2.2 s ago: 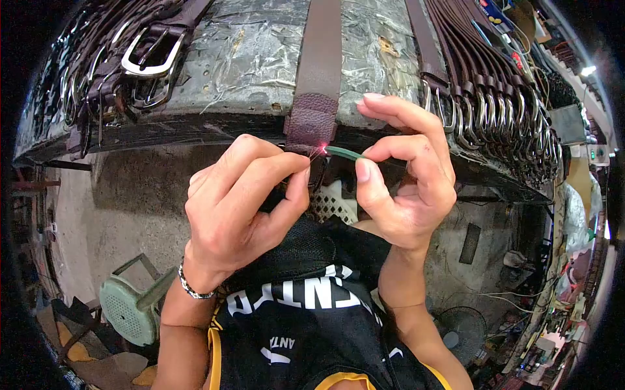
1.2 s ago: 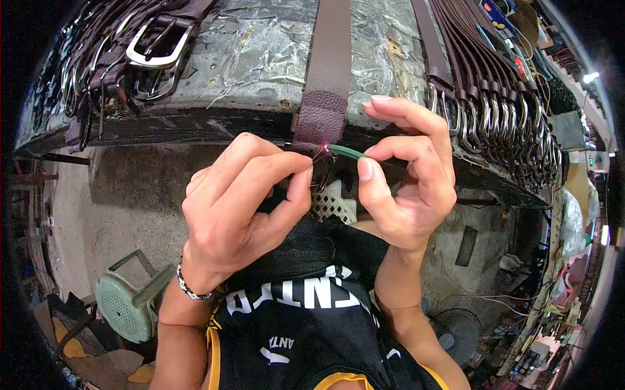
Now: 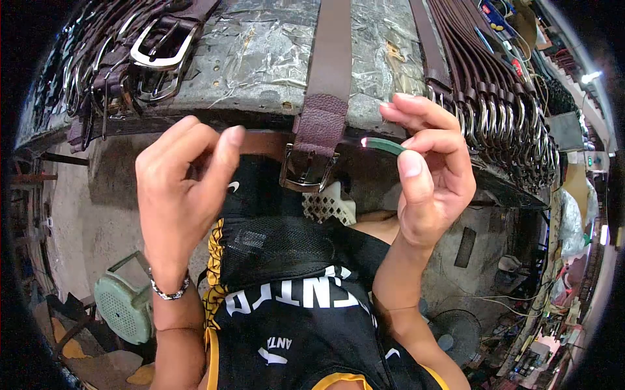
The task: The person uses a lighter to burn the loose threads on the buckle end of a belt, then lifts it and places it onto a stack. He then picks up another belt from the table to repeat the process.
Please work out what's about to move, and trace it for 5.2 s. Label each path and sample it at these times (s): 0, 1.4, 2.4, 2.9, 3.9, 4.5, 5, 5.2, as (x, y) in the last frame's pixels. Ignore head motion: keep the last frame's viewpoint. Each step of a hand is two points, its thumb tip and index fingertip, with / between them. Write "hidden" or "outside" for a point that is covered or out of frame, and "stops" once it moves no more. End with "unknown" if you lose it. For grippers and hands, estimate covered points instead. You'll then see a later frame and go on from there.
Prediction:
green incense coil piece with glowing tip: (383, 145) (318, 147) (446, 136) (366, 117) (361, 114) (363, 113) (369, 115) (371, 115)
brown leather belt with metal buckle: (327, 78) (324, 76) (333, 50) (311, 3) outside outside outside (544, 24)
left hand: (242, 138)/(221, 152) (274, 161)/(268, 167) (294, 145)/(305, 141) (204, 109)/(227, 82) (243, 151)/(218, 82) (154, 121)/(214, 107) (466, 58)/(413, 23) (558, 133)/(496, 42)
right hand: (398, 156)/(406, 143) (337, 157)/(349, 146) (466, 144)/(469, 138) (392, 109)/(390, 95) (387, 105)/(389, 91) (387, 99)/(385, 84) (518, 182)/(457, 147) (530, 173)/(462, 144)

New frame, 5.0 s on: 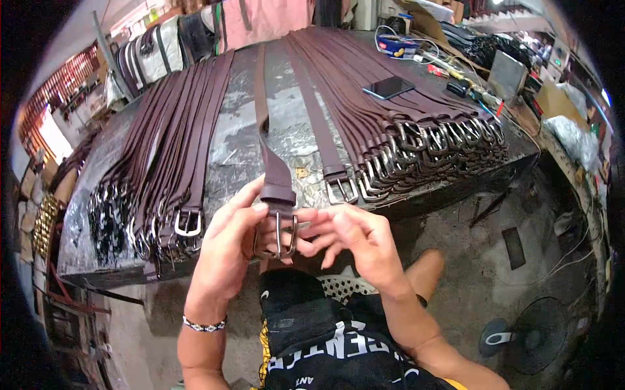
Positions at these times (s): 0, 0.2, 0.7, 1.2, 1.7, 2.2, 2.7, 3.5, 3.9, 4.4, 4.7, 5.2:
brown leather belt with metal buckle: (266, 146) (293, 125) (326, 114) (351, 115) (278, 72) (231, 16) outside (325, 62) (332, 55) (339, 67) (326, 120) (334, 135)
left hand: (258, 204)/(267, 178) (294, 196)/(291, 160) (315, 152)/(311, 187) (319, 36)/(316, 38) outside unknown
right hand: (340, 214)/(309, 220) (367, 196)/(324, 212) (367, 161)/(345, 162) (405, 283)/(379, 263) (395, 314)/(364, 299) (373, 319)/(346, 312) (388, 349)/(361, 353) (405, 285)/(376, 269) (418, 305)/(379, 266) (405, 272)/(377, 232) (419, 295)/(387, 265) (465, 308)/(430, 289)

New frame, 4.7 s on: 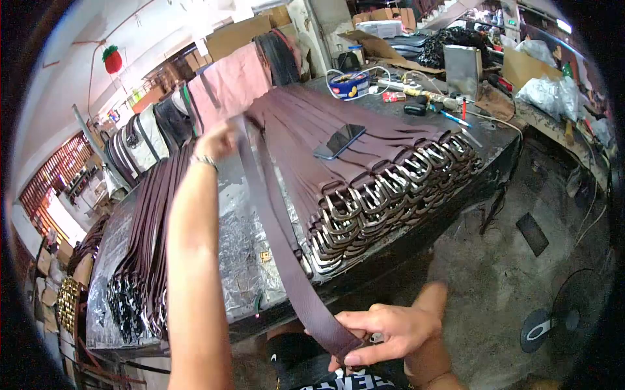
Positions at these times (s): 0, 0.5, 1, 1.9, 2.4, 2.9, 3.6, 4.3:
brown leather belt with metal buckle: (266, 210) (273, 223) (284, 214) (300, 223) (291, 216) (293, 234) (290, 221) (279, 205)
left hand: (233, 119)/(232, 122) (258, 174)/(258, 177) (256, 156)/(259, 158) (283, 189)/(282, 194) (272, 157)/(270, 161) (275, 188)/(267, 176) (280, 206)/(273, 193) (270, 188)/(268, 184)
right hand: (349, 362)/(319, 337) (389, 377)/(352, 359) (384, 379)/(347, 362) (422, 385)/(384, 384) (371, 352)/(334, 332) (347, 336)/(319, 308) (316, 293)/(310, 262) (331, 284)/(322, 256)

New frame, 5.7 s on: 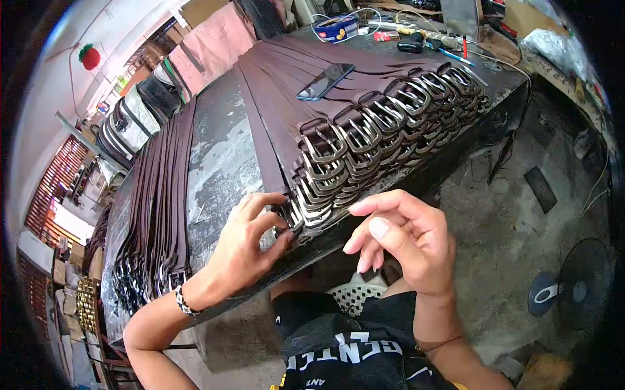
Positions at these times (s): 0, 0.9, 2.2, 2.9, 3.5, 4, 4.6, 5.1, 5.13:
green incense coil piece with glowing tip: (245, 268) (245, 268) (244, 267) (243, 268) (243, 260) (233, 239) (213, 263) (200, 289) (200, 289)
brown leather belt with metal buckle: (266, 156) (249, 147) stops
brown leather belt with metal buckle: hidden hidden (149, 194) (173, 201) (184, 218) (189, 228) stops
left hand: (287, 237)/(283, 228) (173, 281)/(161, 271) (151, 245)/(147, 242) (205, 266)/(193, 256) (195, 290)/(191, 275) (210, 296)/(207, 281) (194, 301)/(187, 287) (191, 304)/(177, 285) (191, 305)/(177, 285)
right hand: (375, 222)/(356, 209) (317, 256)/(304, 247) (245, 264)/(235, 256) (245, 266)/(238, 260) (244, 260)/(239, 255) (233, 243)/(233, 239) (215, 268)/(212, 262) (201, 290)/(200, 283) (201, 290)/(200, 283)

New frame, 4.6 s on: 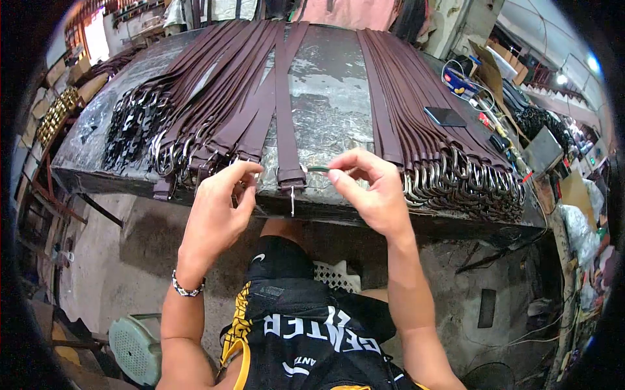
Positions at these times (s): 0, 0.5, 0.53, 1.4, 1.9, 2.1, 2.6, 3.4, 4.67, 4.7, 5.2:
green incense coil piece with glowing tip: (318, 169) (263, 181) (262, 182) (371, 150) (375, 204) (347, 199) (339, 197) (376, 212) (303, 191) stops
brown leather belt with metal buckle: (285, 117) (285, 117) (285, 117) (284, 121) (293, 133) (293, 139) (294, 144) (286, 123) (294, 143) stops
left hand: (251, 188)/(258, 169) (242, 189)/(251, 157) (242, 190)/(252, 157) (292, 192)/(280, 213) (308, 227)/(306, 239) (312, 240)/(309, 246) (292, 229)/(283, 197) (301, 227)/(303, 247) (289, 211)/(288, 212) stops
right hand: (332, 176)/(330, 168) (282, 183)/(286, 176) (282, 183)/(286, 176) (387, 158)/(384, 152) (386, 200)/(381, 193) (353, 194)/(353, 193) (355, 192)/(355, 192) (393, 210)/(392, 207) (320, 195)/(322, 189) stops

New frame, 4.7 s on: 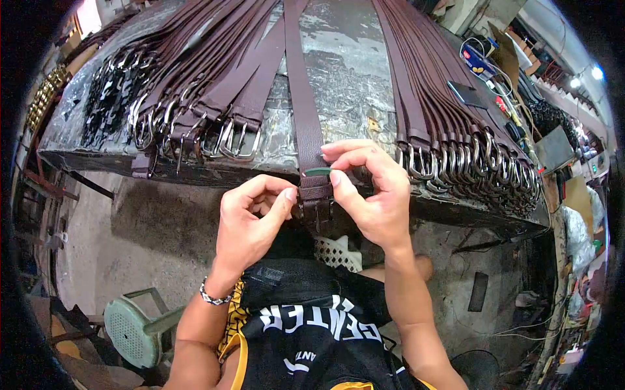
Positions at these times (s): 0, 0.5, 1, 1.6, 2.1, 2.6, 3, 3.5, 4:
green incense coil piece with glowing tip: (316, 172) (315, 174) (313, 176) (337, 170) (336, 175) stops
brown leather belt with metal buckle: (304, 105) (305, 111) (304, 117) (306, 117) (307, 119) (308, 123) (308, 125) stops
left hand: (294, 192)/(293, 192) (295, 191)/(294, 193) (289, 186)/(285, 185) (267, 186)/(260, 199) (311, 195)/(296, 197) (303, 189)/(296, 200) (304, 191)/(296, 199) (305, 192)/(296, 198) (309, 195)/(294, 199)
right hand: (337, 176)/(340, 168) (333, 179)/(338, 171) (331, 180)/(334, 173) (352, 176)/(355, 170) (352, 180)/(355, 173) unknown

